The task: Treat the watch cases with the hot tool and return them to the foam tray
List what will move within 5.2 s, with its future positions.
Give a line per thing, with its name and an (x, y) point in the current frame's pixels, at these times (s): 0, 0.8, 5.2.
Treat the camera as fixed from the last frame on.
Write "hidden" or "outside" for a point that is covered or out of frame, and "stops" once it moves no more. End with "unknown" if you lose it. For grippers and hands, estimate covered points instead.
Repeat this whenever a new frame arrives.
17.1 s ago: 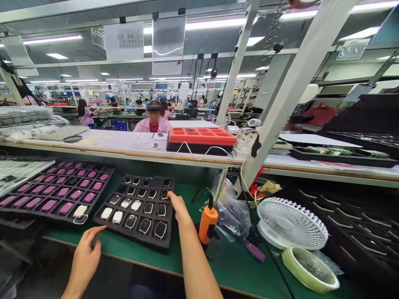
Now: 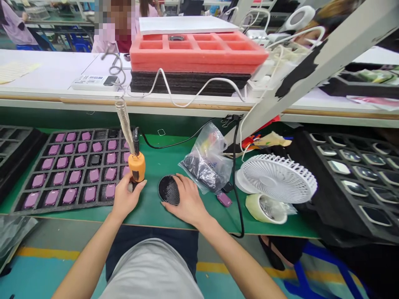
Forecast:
orange corded electric tool: (137, 167) (145, 168) hidden

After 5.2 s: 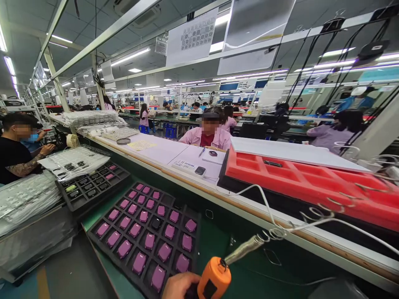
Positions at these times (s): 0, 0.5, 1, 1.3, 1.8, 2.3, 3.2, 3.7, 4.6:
orange corded electric tool: hidden (209, 279) (204, 277) (191, 275) (191, 274) (196, 281) (189, 273) (192, 278) (196, 283)

